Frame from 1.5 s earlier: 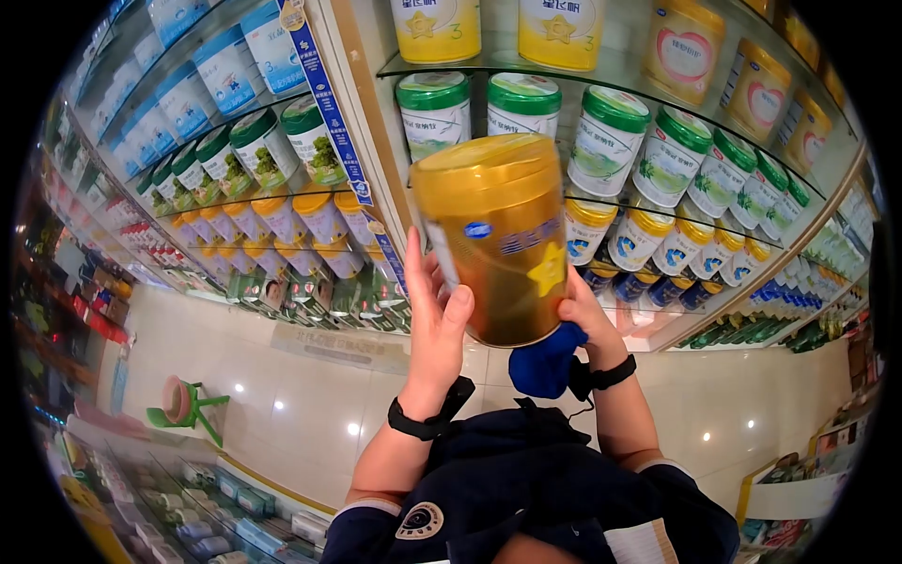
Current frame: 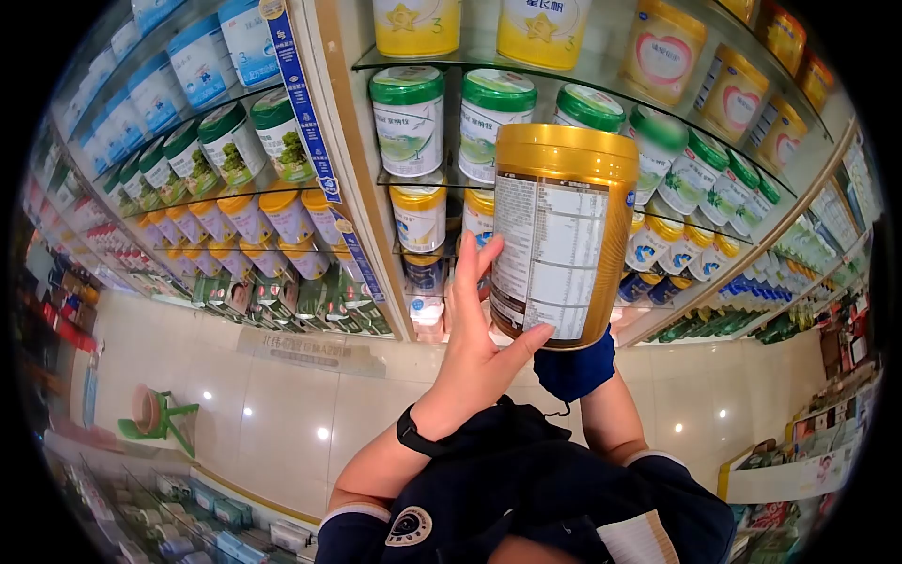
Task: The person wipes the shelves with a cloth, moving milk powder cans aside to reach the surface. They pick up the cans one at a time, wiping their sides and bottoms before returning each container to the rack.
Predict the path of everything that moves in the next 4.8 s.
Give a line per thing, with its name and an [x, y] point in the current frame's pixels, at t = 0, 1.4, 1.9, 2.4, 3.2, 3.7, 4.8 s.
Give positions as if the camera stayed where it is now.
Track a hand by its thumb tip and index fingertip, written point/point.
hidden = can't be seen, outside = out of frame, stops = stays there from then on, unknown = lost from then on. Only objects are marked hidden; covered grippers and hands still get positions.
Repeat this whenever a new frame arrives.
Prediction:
gold milk powder can: [560, 235] [566, 93] hidden hidden outside outside outside
blue cloth: [574, 368] [566, 288] [660, 5] outside outside outside outside
left hand: [542, 330]/[460, 233] [588, 192]/[459, 61] unknown
right hand: [593, 266]/[542, 250] [593, 210]/[591, 142] unknown

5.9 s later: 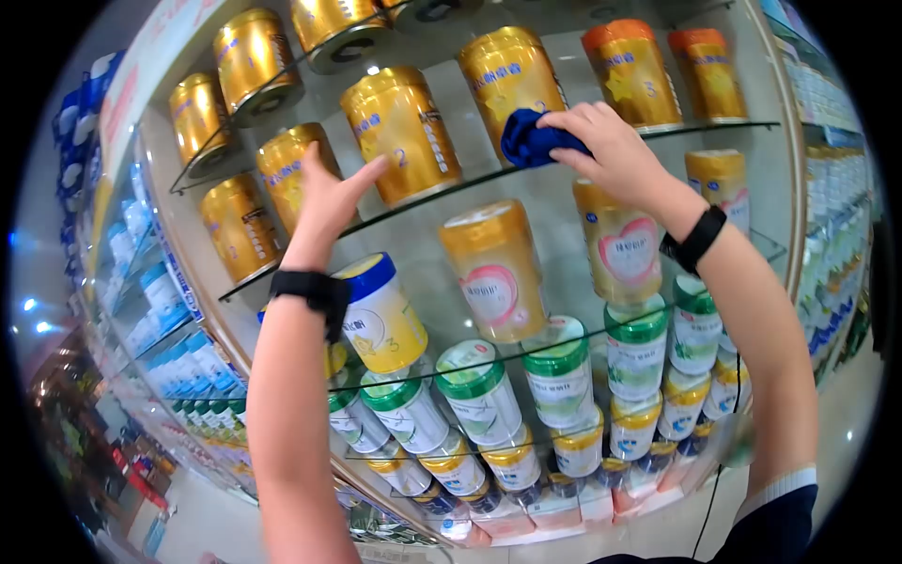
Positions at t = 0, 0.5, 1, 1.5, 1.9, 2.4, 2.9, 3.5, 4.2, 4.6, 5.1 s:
gold milk powder can: [400, 135] [401, 136] [395, 134] [381, 138] [370, 184] [369, 398] [358, 481] [374, 483] [378, 485] [376, 485] [384, 479]
blue cloth: [537, 138] [543, 139] [483, 189] [485, 242] [479, 325] [467, 510] [429, 551] [428, 550] outside outside [429, 560]
left hand: [380, 163]/[307, 143] [418, 120]/[349, 130] [386, 148]/[387, 152] [357, 135]/[358, 153] [301, 164]/[312, 133] [345, 479]/[329, 408] [339, 512]/[331, 482] [353, 515]/[347, 481] [340, 511]/[362, 485] [332, 508]/[362, 488] [340, 501]/[370, 482]
right hand: [560, 158]/[548, 130] [547, 132]/[555, 116] [444, 141]/[452, 144] [395, 168]/[412, 152] [382, 197]/[421, 124] [426, 477]/[436, 366] [390, 518]/[396, 456] [398, 524]/[414, 463] [396, 543]/[415, 476] [402, 548]/[410, 482] [408, 542]/[420, 476]

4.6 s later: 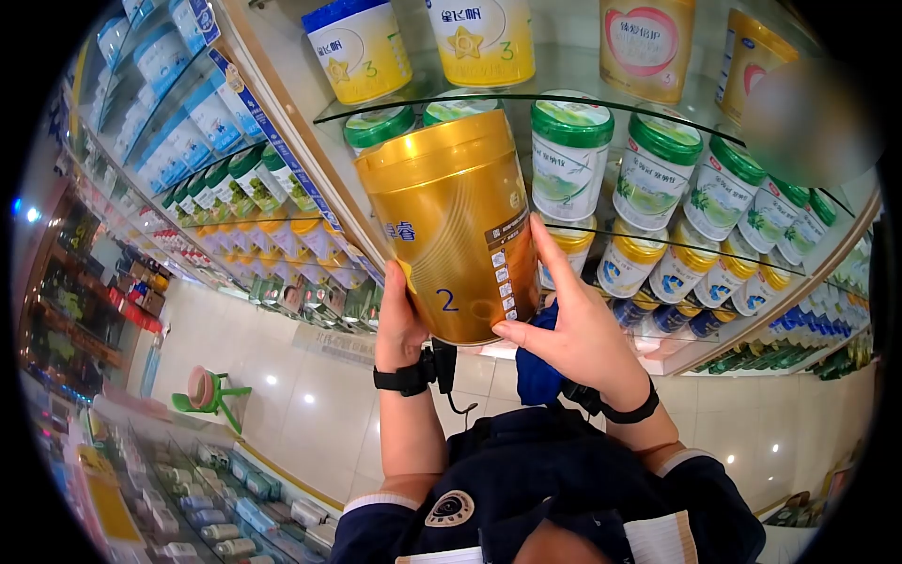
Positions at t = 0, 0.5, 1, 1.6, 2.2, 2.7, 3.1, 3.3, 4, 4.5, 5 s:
gold milk powder can: [454, 230] [463, 222] [447, 218] [438, 224] [427, 234] [454, 226] [448, 231] [444, 234] [494, 244] [482, 239] [426, 222]
blue cloth: [537, 369] [542, 352] [522, 334] [515, 341] [506, 344] [529, 338] [522, 340] [526, 339] [584, 341] [595, 361] [605, 329]
left hand: [380, 264]/[425, 236] [391, 255]/[436, 229] [374, 254]/[419, 227] [378, 264]/[414, 237] [382, 265]/[394, 231] [418, 248]/[416, 219] [416, 256]/[412, 224] [423, 277]/[410, 233] [504, 357]/[498, 296] [459, 334]/[464, 263] [377, 321]/[416, 247]
right hand: [502, 329]/[540, 215] [509, 320]/[547, 212] [492, 308]/[525, 203] [487, 309]/[512, 206] [486, 307]/[496, 211] [508, 296]/[521, 211] [504, 298]/[515, 212] [511, 305]/[519, 212] [572, 332]/[569, 238] [567, 334]/[564, 222] [565, 296]/[529, 187]

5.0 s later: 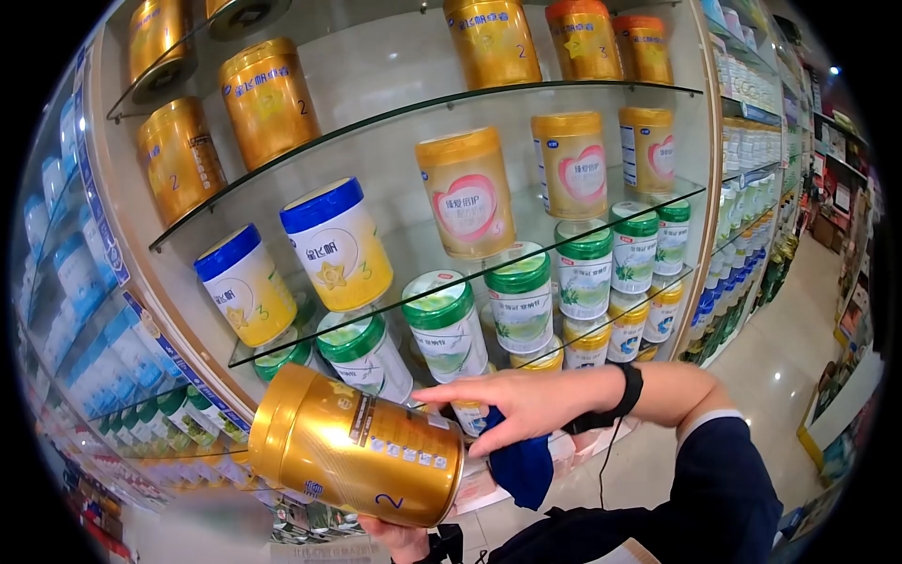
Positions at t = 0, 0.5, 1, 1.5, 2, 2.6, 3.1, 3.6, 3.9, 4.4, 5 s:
gold milk powder can: [359, 447] [345, 450] [359, 435] [354, 453] [345, 448] [367, 440] [390, 404] [370, 363] [362, 284] [404, 47] [417, 21]
blue cloth: [520, 462] [655, 390] [499, 105] [452, 33] [410, 94] [340, 116] [438, 92] [496, 75] [600, 106] [558, 209] [504, 137]
left hand: [356, 527]/[358, 462] [344, 526]/[346, 473] [355, 507]/[356, 455] [362, 524]/[356, 479] [361, 517]/[353, 473] [383, 516]/[375, 468] [392, 490]/[386, 432] [379, 468]/[372, 401] [365, 390]/[360, 327] [404, 82]/[309, 63] [428, 35]/[369, 27]
right hand: [480, 458]/[420, 397] [648, 369]/[638, 355] [558, 27]/[558, 31] outside [394, 106]/[412, 89] [355, 129]/[335, 120] [459, 100]/[421, 90] [538, 74]/[505, 57] [625, 56]/[594, 61] [514, 122]/[473, 74] [476, 60]/[462, 57]

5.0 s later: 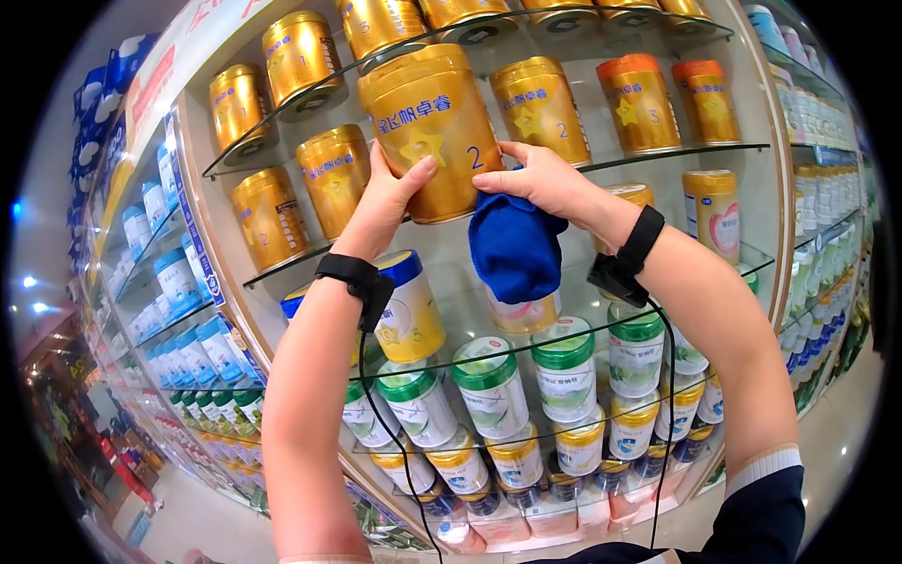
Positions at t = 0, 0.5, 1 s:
blue cloth: [514, 244] [503, 230] [504, 221]
left hand: [433, 156]/[401, 133] [429, 149]/[415, 137] [451, 170]/[399, 152]

